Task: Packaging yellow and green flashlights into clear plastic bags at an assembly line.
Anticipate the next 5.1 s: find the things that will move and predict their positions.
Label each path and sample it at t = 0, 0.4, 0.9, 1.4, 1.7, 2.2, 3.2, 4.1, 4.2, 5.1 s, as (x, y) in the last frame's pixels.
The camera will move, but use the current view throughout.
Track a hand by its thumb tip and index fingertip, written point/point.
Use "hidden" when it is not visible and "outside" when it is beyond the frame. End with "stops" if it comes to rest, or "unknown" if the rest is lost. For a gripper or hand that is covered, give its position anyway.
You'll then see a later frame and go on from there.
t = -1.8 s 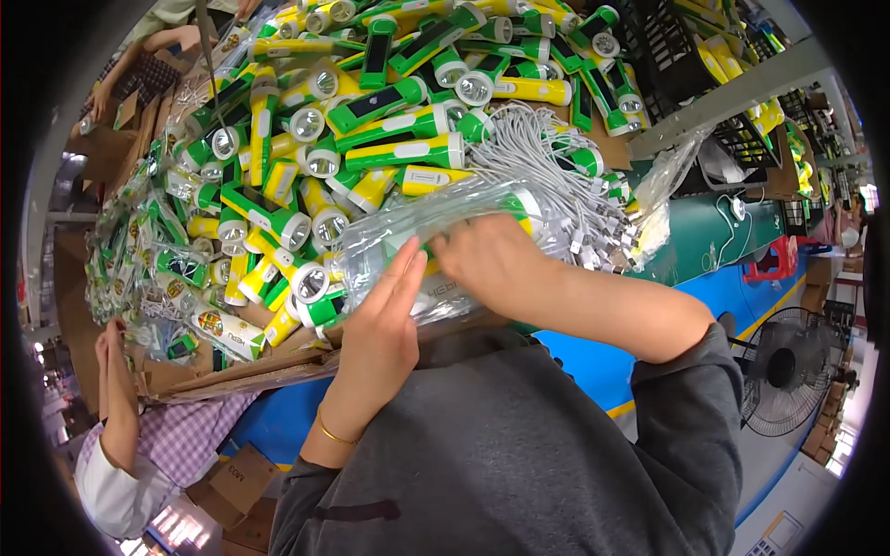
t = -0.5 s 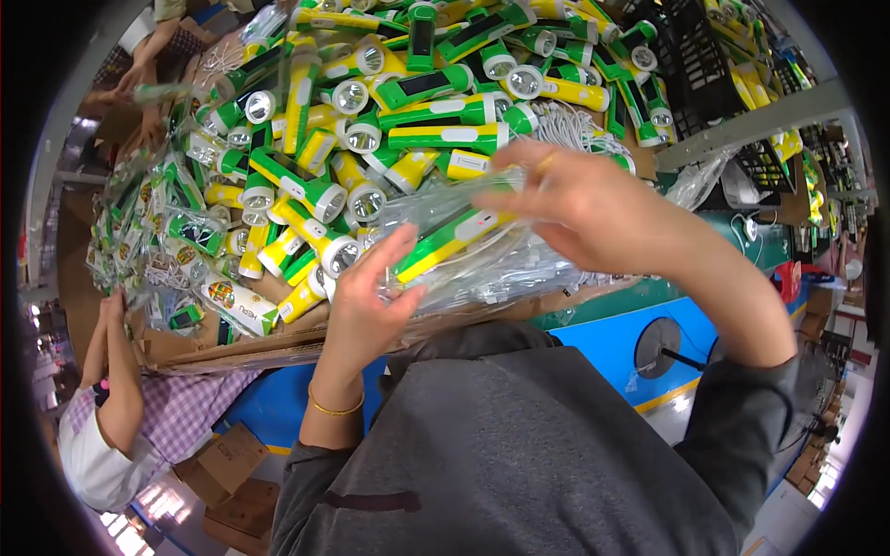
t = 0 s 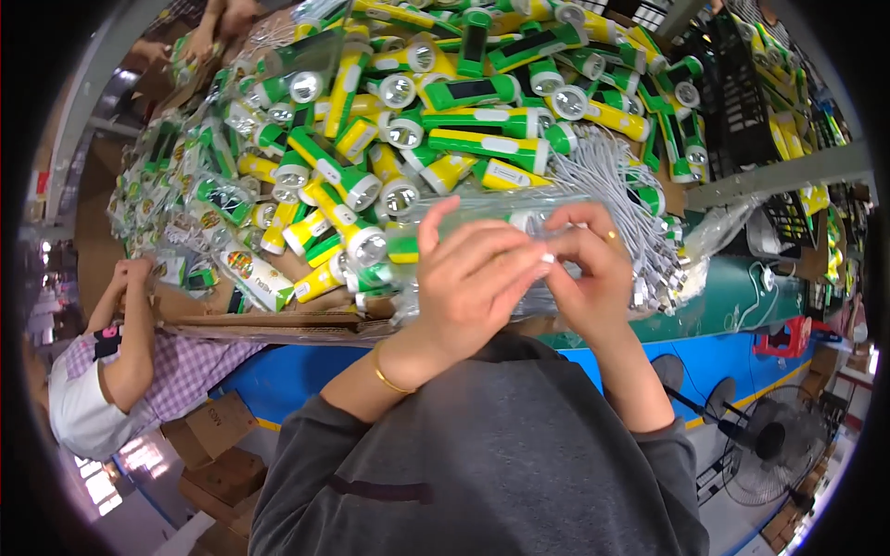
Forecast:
yellow and green flashlight: (466, 236) (496, 215) (216, 244) hidden hidden hidden hidden hidden hidden hidden
clear printed plastic bag: (466, 229) (495, 225) (215, 246) hidden hidden hidden hidden hidden hidden hidden
yellow and green flashlight: (487, 147) (487, 147) (487, 147) (487, 147) (487, 147) (487, 147) (423, 136) (514, 234) (513, 233) (515, 239)
clear printed plastic bag: hidden (498, 267) (498, 267) (509, 246) (530, 247) (535, 248) (476, 261) (515, 249) (515, 248) (509, 236)
white charging cable: hidden hidden hidden hidden hidden hidden hidden hidden (630, 161) (516, 246)
left hand: (526, 268)/(531, 249) (349, 240)/(344, 230) (367, 235)/(350, 202) (491, 281)/(500, 270) (507, 284)/(516, 272) (495, 256)/(489, 253) (447, 273)/(453, 240) (441, 276)/(468, 245) (444, 278)/(469, 244) (475, 290)/(477, 215)
right hand: (543, 251)/(545, 249) (635, 221)/(640, 218) (559, 285)/(553, 266) (559, 270)/(561, 265) (581, 268)/(580, 251) (561, 270)/(563, 259) (443, 225)/(462, 126) (609, 164)/(616, 162) (631, 153)/(637, 153) (582, 280)/(583, 264)

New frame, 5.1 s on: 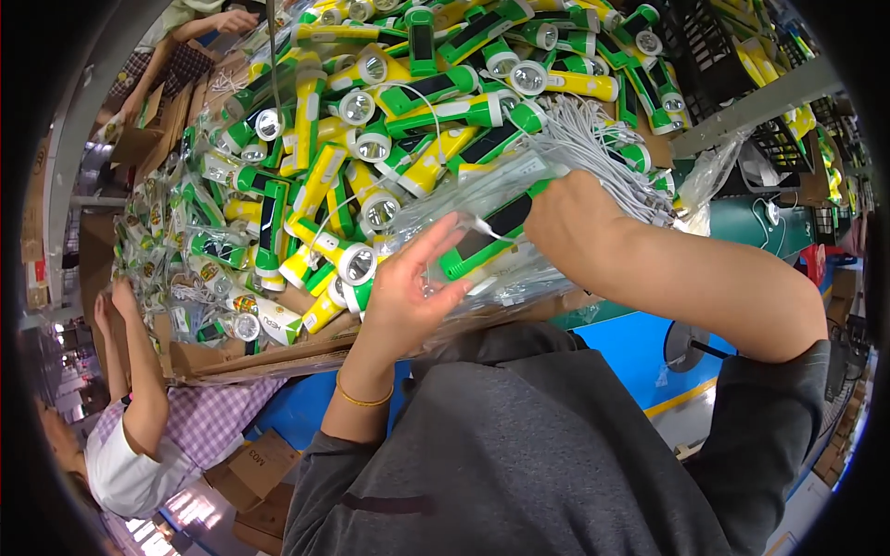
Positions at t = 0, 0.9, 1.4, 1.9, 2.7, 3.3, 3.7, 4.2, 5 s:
yellow and green flashlight: (498, 229) (436, 225) (223, 250) hidden hidden hidden hidden hidden hidden
clear printed plastic bag: (484, 229) (442, 226) (225, 260) hidden hidden hidden hidden hidden hidden
white charging cable: (501, 236) (544, 236) hidden hidden hidden hidden hidden hidden hidden
yellow and green flashlight: (448, 114) (448, 114) (448, 114) (448, 114) (448, 114) (448, 114) (448, 114) (448, 115) (497, 229)
clear printed plastic bag: hidden hidden (474, 207) (497, 215) (503, 231) (482, 245) (511, 223) (462, 229) (459, 233)
left hand: (467, 289)/(453, 215) (528, 243)/(524, 225) (157, 280)/(152, 281) (474, 260)/(481, 243) (503, 258)/(499, 252) (530, 254)/(522, 245) (464, 243)/(469, 236) (445, 275)/(443, 259) (452, 280)/(455, 223)
right hand: (574, 255)/(572, 239) (544, 230)/(539, 226) (542, 229)/(533, 205) (488, 255)/(493, 244) (571, 234)/(566, 226) (561, 242)/(551, 230) (600, 246)/(596, 240) (467, 135)/(455, 101) (525, 225)/(506, 207)

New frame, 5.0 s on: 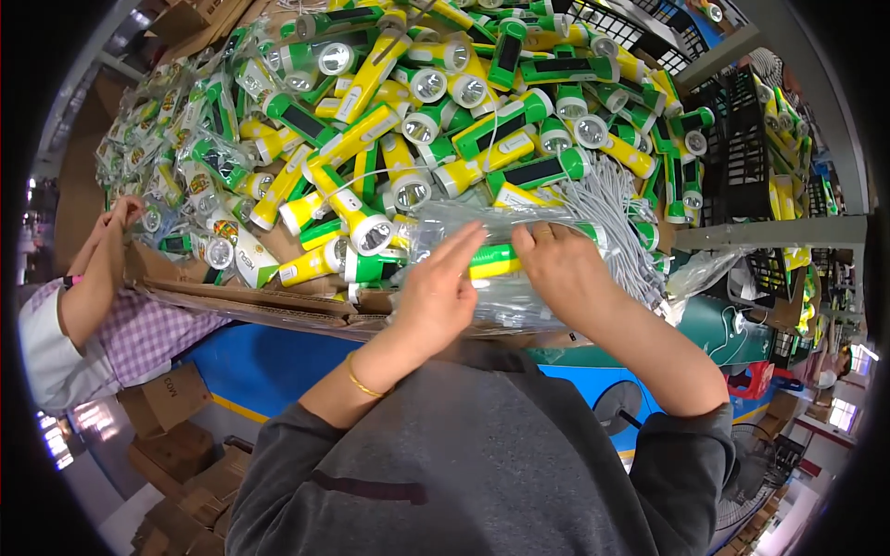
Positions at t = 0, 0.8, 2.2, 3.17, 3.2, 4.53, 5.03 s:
yellow and green flashlight: (521, 253) (486, 244) (533, 247) hidden hidden hidden hidden
clear printed plastic bag: (487, 243) (488, 245) (532, 260) hidden hidden hidden hidden
yellow and green flashlight: hidden hidden hidden hidden hidden (599, 113) (600, 373)
clear printed plastic bag: hidden hidden hidden (484, 247) (486, 246) (508, 243) (509, 223)
left hand: (461, 284)/(487, 232) (462, 276)/(477, 226) (510, 245)/(508, 237) (470, 272)/(475, 265) (470, 272)/(475, 266) (434, 249)/(443, 234) (449, 250)/(473, 238)
right hand: (541, 258)/(532, 236) (504, 199)/(500, 196) (617, 274)/(615, 269) (507, 278)/(502, 271) (508, 277)/(504, 271) (589, 134)/(587, 113) (607, 340)/(617, 318)

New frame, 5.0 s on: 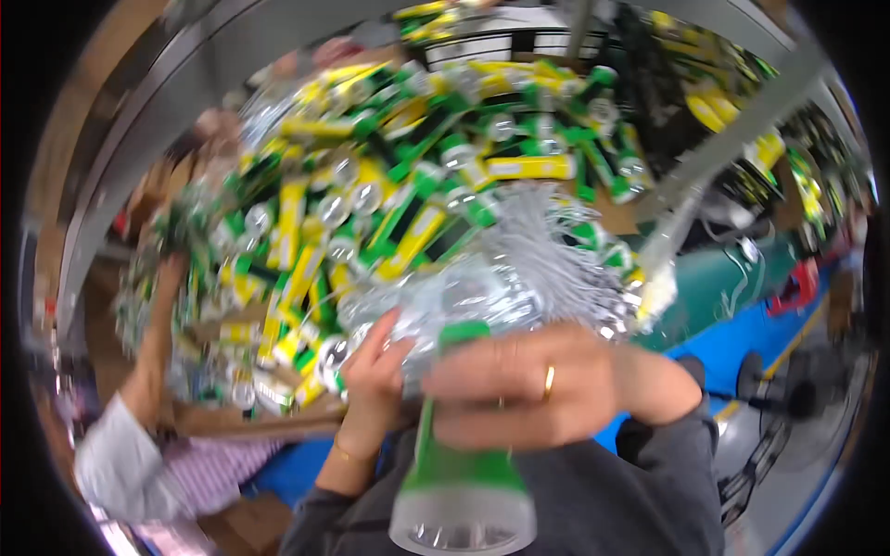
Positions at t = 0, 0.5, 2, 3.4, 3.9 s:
yellow and green flashlight: (463, 438) (480, 304) (426, 323) hidden hidden
clear printed plastic bag: (431, 306) (422, 323) (431, 328) hidden hidden
clear printed plastic bag: hidden hidden (457, 355) (436, 344) (448, 356)
left hand: (391, 350)/(404, 333) (404, 368)/(417, 328) (364, 350)/(376, 322) (446, 381)/(442, 365) (461, 365)/(463, 352)
right hand: (479, 402)/(448, 394) (463, 332)/(444, 316) (504, 295)/(493, 275) (489, 365)/(471, 354) (514, 340)/(500, 330)

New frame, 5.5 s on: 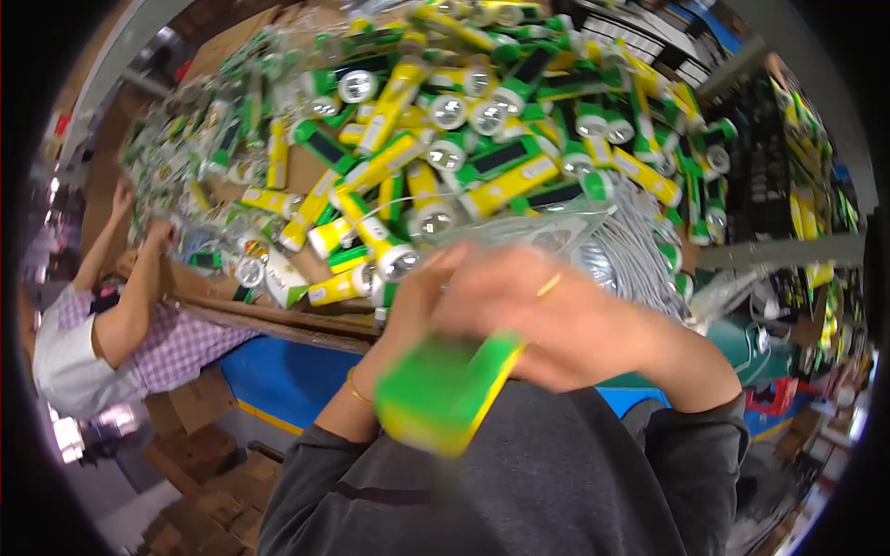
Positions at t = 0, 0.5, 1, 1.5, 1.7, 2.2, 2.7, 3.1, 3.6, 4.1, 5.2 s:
yellow and green flashlight: (452, 382) (521, 279) (531, 246) (483, 275) (510, 271) (503, 254) (545, 261) (274, 160) (288, 177) stops
clear printed plastic bag: (521, 236) (500, 268) (526, 258) (487, 281) (506, 277) (504, 265) (541, 271) (275, 163) (288, 177) stops
white charging cable: hidden hidden (654, 222) (460, 270) (505, 291) (543, 272) hidden hidden hidden hidden hidden
clear printed plastic bag: hidden hidden hidden hidden hidden hidden hidden (515, 285) (543, 279) (548, 285) (553, 282)
left hand: (466, 310)/(467, 262) (458, 272)/(487, 238) (471, 289)/(488, 263) (463, 316)/(469, 256) (466, 319)/(473, 257) (447, 271)/(462, 237) (459, 255)/(455, 248) (240, 185)/(225, 174) (512, 305)/(513, 294) (488, 306)/(491, 297) (504, 304)/(502, 294)
right hand: (497, 330)/(467, 282) (537, 290)/(536, 273) (656, 224)/(659, 220) (519, 262)/(514, 259) (559, 297)/(561, 296) (584, 288)/(586, 270) (647, 291)/(651, 288) (541, 326)/(544, 303) (578, 309)/(574, 299) (612, 314)/(614, 311) (603, 277)/(612, 261)

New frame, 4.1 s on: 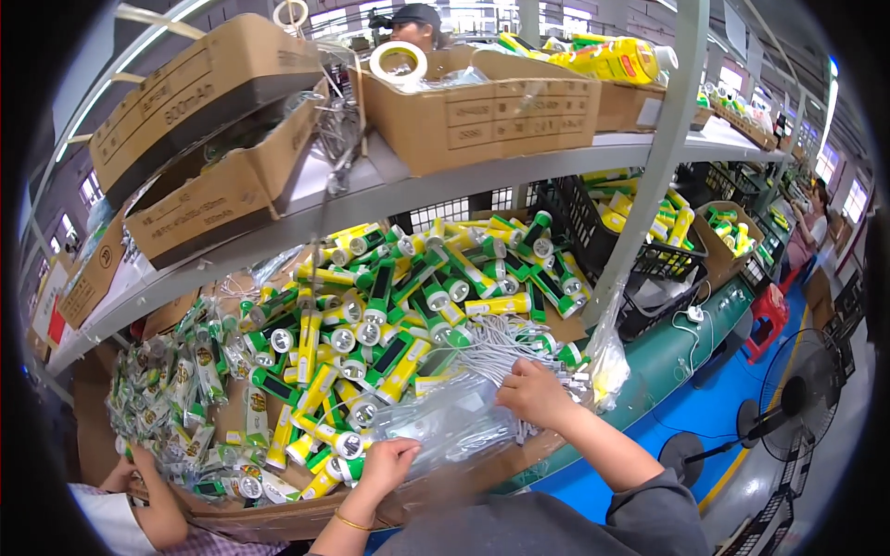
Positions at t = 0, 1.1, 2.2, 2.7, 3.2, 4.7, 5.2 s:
yellow and green flashlight: hidden hidden (439, 419) (452, 406) (432, 407) (417, 417) hidden
clear printed plastic bag: (448, 417) (446, 412) (421, 420) (424, 427) (439, 413) (421, 430) (223, 399)
left hand: (420, 452)/(420, 446) (426, 444)/(420, 438) (416, 459)/(414, 415) (444, 458)/(447, 424) (441, 424)/(418, 392) (357, 425)/(353, 423) (221, 396)/(216, 392)
right hand: (499, 407)/(498, 404) (471, 389)/(472, 376) (464, 410)/(435, 399) (429, 341)/(432, 339) (436, 390)/(434, 385) (522, 371)/(515, 366) (278, 383)/(259, 331)

